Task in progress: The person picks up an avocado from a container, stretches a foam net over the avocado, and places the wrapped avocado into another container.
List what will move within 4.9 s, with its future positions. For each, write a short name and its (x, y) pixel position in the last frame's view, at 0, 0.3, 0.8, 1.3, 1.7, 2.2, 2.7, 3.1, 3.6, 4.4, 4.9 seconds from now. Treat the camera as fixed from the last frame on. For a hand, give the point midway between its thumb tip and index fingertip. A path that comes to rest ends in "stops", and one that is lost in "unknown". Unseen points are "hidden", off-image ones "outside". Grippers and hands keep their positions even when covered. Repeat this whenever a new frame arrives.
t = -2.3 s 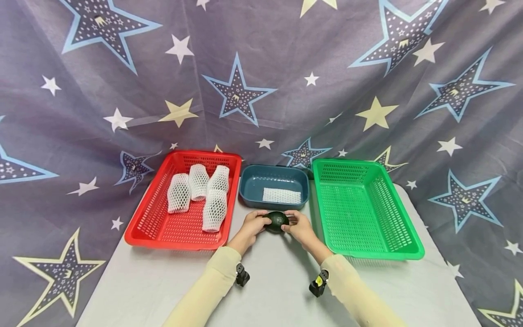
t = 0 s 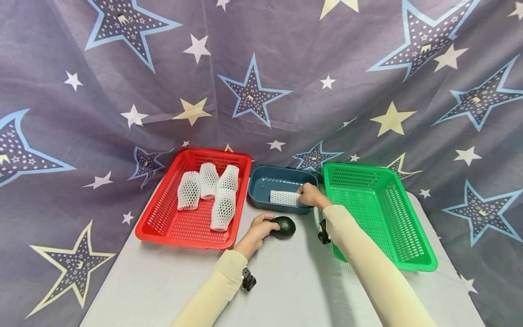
white foam net sleeve: (285, 198) (291, 190) (296, 186) (296, 200) (293, 201) (293, 202) (282, 201) (282, 206) (285, 205) (289, 206) (292, 208)
left hand: (271, 221) (270, 220) (270, 206) (277, 192) (275, 194) (274, 194) (280, 200) (280, 204) (283, 206) (283, 204) (278, 200)
right hand: (292, 200) (294, 187) (300, 184) (299, 196) (300, 198) (300, 202) (290, 201) (287, 201) (288, 204) (288, 201) (296, 205)

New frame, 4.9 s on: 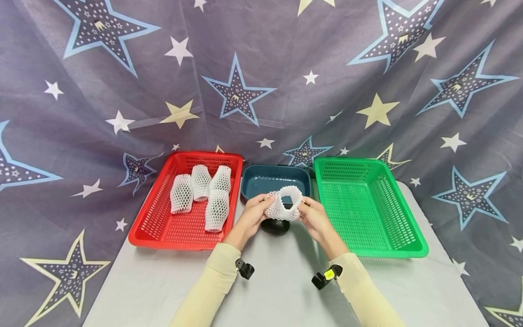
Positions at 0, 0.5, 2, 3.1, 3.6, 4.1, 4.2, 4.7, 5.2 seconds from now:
white foam net sleeve: (284, 204) (287, 213) (288, 220) (281, 216) (279, 218) (280, 219) (280, 220) stops
left hand: (269, 198) (271, 207) (269, 210) (264, 211) (263, 216) (262, 216) (262, 216) (262, 219) (261, 221)
right hand: (288, 202) (290, 214) (286, 221) (287, 212) (286, 212) (285, 217) (285, 218) (284, 223) (284, 223)

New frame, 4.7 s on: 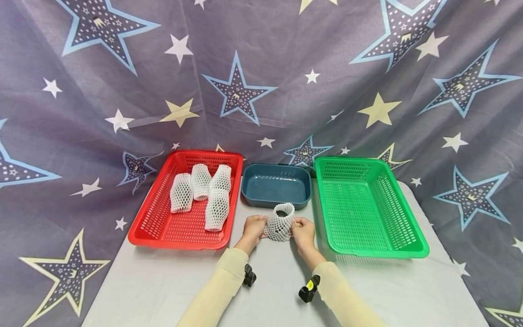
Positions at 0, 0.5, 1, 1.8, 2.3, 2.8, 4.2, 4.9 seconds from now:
dark green avocado: (279, 224) (279, 225) (279, 225) (280, 224) (282, 208) (279, 199) (279, 197) (274, 202)
white foam net sleeve: (279, 223) (279, 223) (279, 223) (280, 223) (282, 207) (279, 200) (279, 198) (273, 202)
left hand: (262, 218) (261, 221) (261, 220) (265, 217) (266, 208) (270, 209) (267, 203) (267, 201)
right hand: (284, 222) (284, 223) (286, 222) (281, 223) (282, 213) (281, 208) stops

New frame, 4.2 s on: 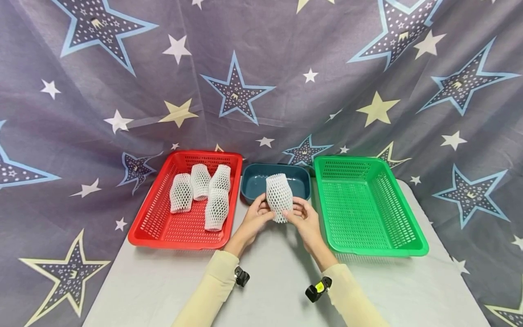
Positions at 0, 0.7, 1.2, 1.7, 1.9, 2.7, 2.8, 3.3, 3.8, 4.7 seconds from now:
dark green avocado: (279, 196) (273, 202) (276, 199) (272, 191) (268, 186) (226, 175) (220, 172) (201, 174) (193, 187) (193, 205)
white foam net sleeve: (279, 197) (273, 202) (276, 200) (272, 192) (268, 188) (224, 177) (218, 174) (199, 176) (191, 188) (192, 206)
left hand: (266, 203) (266, 201) (264, 199) (263, 190) (259, 184) (220, 174) (215, 172) (198, 173) (192, 188) (188, 204)
right hand: (281, 204) (279, 207) (279, 209) (276, 200) (272, 193) (237, 195) (234, 199) (226, 209) (224, 213) (224, 213)

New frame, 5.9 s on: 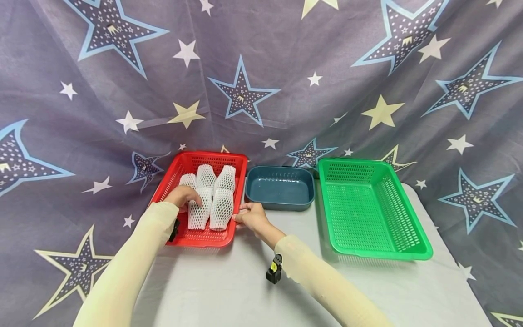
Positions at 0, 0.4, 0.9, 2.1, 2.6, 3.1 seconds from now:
left hand: (189, 202) (189, 201) (190, 201) (191, 191) (214, 169) (249, 173)
right hand: (228, 212) (229, 213) (229, 214) (229, 214) (248, 196) (279, 179)

